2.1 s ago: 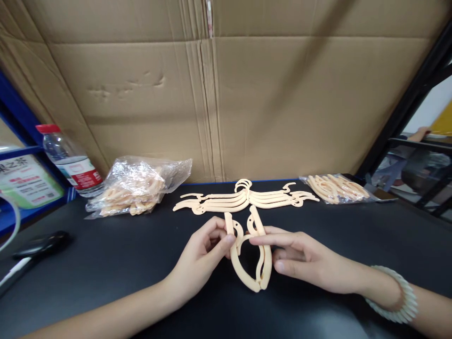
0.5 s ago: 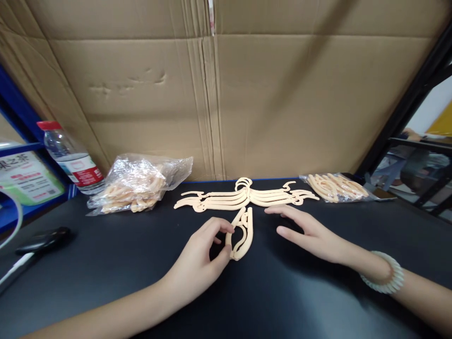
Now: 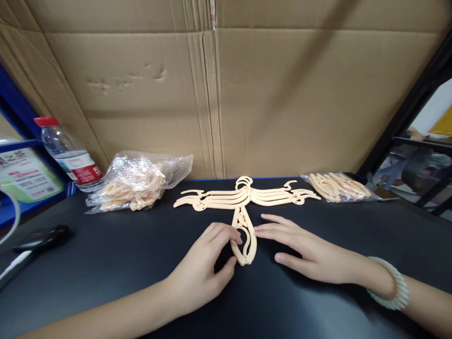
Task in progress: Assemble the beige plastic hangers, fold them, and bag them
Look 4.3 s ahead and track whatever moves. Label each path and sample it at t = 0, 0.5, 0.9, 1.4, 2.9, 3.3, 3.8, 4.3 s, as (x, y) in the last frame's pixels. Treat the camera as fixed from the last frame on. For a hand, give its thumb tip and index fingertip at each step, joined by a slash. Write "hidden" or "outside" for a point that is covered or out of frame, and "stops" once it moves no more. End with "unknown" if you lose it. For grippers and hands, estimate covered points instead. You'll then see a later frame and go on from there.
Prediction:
left hand: (230, 257)/(243, 246) (230, 256)/(242, 246) (230, 255)/(242, 245) (230, 255)/(243, 245) (229, 254)/(241, 245) (229, 251)/(240, 239) (229, 248)/(238, 236) (228, 242)/(235, 234)
right hand: (278, 260)/(254, 235) (277, 262)/(253, 236) (277, 263)/(253, 236) (277, 264)/(253, 237) (277, 263)/(253, 236) (277, 262)/(253, 236) (277, 261)/(255, 239) (293, 206)/(280, 200)

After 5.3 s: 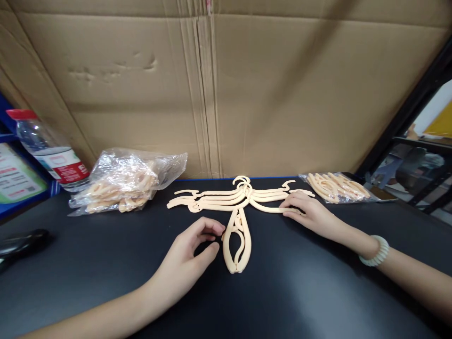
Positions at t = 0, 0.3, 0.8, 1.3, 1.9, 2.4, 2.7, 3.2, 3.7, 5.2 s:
beige folding plastic hanger: (249, 200) (253, 189) (248, 196) (245, 191) (243, 192) (248, 217) (245, 246) (245, 254) (248, 250) (264, 227)
left hand: (219, 242)/(224, 236) (214, 232)/(215, 226) (208, 225)/(206, 198) (211, 216)/(211, 222) (212, 215)/(210, 227) (212, 217)/(205, 225) (219, 223)/(217, 232) (229, 232)/(229, 234) (234, 245)/(236, 228) (224, 243)/(230, 239)
right hand: (283, 212)/(281, 212) (288, 202)/(287, 204) (290, 210)/(282, 207) (290, 212)/(281, 207) (297, 209)/(286, 201) (293, 209)/(285, 197) (287, 219)/(283, 200) (280, 271)/(252, 246) (276, 275)/(251, 239) (278, 251)/(260, 226)

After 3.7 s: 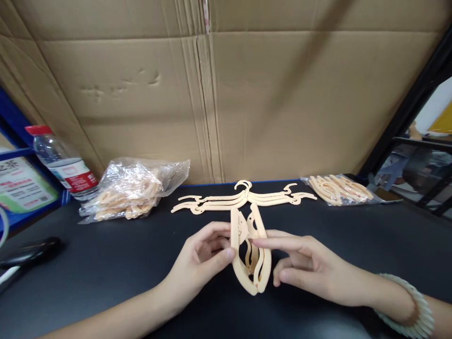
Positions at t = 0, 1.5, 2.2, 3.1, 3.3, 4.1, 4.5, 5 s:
beige folding plastic hanger: (248, 250) (242, 246) (236, 238) stops
beige folding plastic hanger: (251, 254) (266, 231) (263, 236) stops
left hand: (237, 249)/(238, 233) (228, 247)/(234, 244) (229, 272)/(244, 258) (220, 239)/(228, 233) (220, 241)/(229, 234) (220, 244)/(231, 236) (220, 245)/(230, 236) (222, 253)/(232, 243)
right hand: (278, 279)/(253, 244) (281, 255)/(263, 230) (282, 257)/(264, 251) (290, 214)/(279, 199) stops

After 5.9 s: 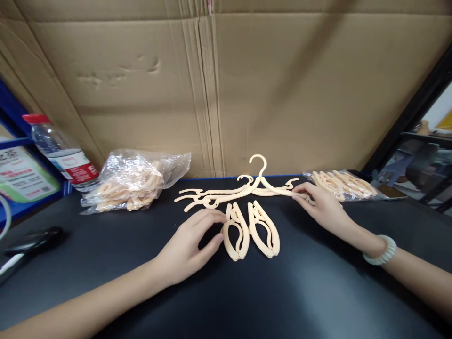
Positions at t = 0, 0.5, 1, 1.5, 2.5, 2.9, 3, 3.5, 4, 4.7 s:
beige folding plastic hanger: (258, 182) (252, 191) (248, 191) (247, 190) (261, 254) (250, 251) (250, 252) (253, 242) (251, 246) (252, 251)
left hand: (221, 234)/(230, 225) (211, 220)/(208, 192) (215, 221)/(219, 215) (216, 219)/(220, 215) (229, 228)/(225, 238) (231, 229)/(229, 236) (232, 230)/(231, 237) (237, 244)/(232, 232) (239, 245)/(236, 235) (240, 243)/(235, 238)
right hand: (294, 195)/(294, 195) (297, 201)/(290, 198) (298, 204)/(288, 199) (307, 201)/(291, 197) (292, 210)/(297, 210) (282, 251)/(261, 251) (283, 258)/(257, 249) (282, 253)/(257, 231) (283, 278)/(255, 244) (284, 287)/(256, 259)

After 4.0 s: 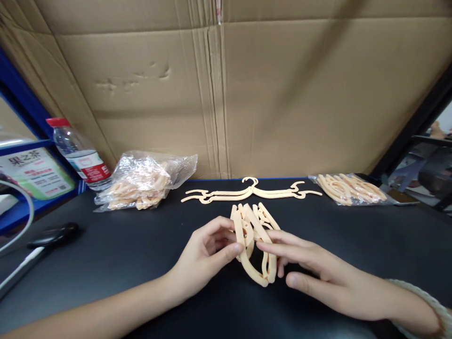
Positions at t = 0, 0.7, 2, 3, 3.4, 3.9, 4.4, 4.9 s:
beige folding plastic hanger: (244, 232) (244, 232) (239, 228) (230, 222) stops
beige folding plastic hanger: (270, 224) (270, 224) (270, 224) (256, 225) stops
beige folding plastic hanger: (256, 247) (257, 252) (290, 226) (279, 222) stops
left hand: (245, 245)/(242, 236) (246, 244)/(241, 238) (243, 274)/(256, 259) (243, 272)/(254, 240) (244, 271)/(254, 240) (224, 222)/(228, 215) (227, 229)/(232, 221) (229, 233)/(235, 223)
right hand: (288, 279)/(260, 245) (290, 287)/(262, 260) (297, 248)/(293, 240) (290, 245)/(276, 235) (288, 246)/(274, 232) (298, 211)/(291, 207) (299, 203)/(292, 193) (298, 202)/(292, 200)

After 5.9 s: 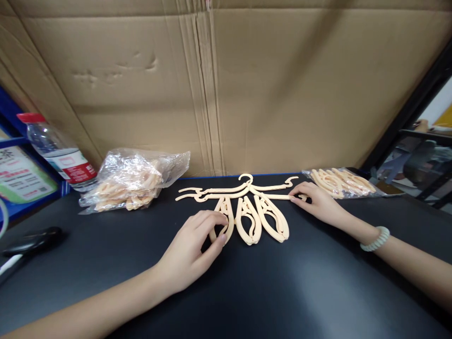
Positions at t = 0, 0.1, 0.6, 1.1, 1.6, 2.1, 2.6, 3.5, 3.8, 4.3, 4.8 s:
beige folding plastic hanger: (249, 187) (249, 187) (253, 175) (258, 168) (239, 184) (242, 185) (246, 187) (255, 224) (253, 238) (252, 241) (256, 248)
left hand: (223, 234)/(230, 227) (223, 235)/(230, 227) (220, 230)/(226, 224) (204, 210)/(198, 191) (211, 216)/(213, 197) (212, 217)/(217, 203) (215, 220)/(221, 204) (221, 217)/(217, 223) (227, 223)/(226, 228) (235, 243)/(232, 248) (237, 242)/(238, 245)
right hand: (290, 197)/(289, 199) (291, 197)/(290, 199) (294, 191)/(295, 193) (300, 188)/(301, 187) (294, 201)/(289, 195) (314, 197)/(295, 194) (294, 204)/(288, 185) (303, 193)/(304, 186) (287, 218)/(285, 219) (283, 281)/(255, 240) (291, 319)/(254, 246)

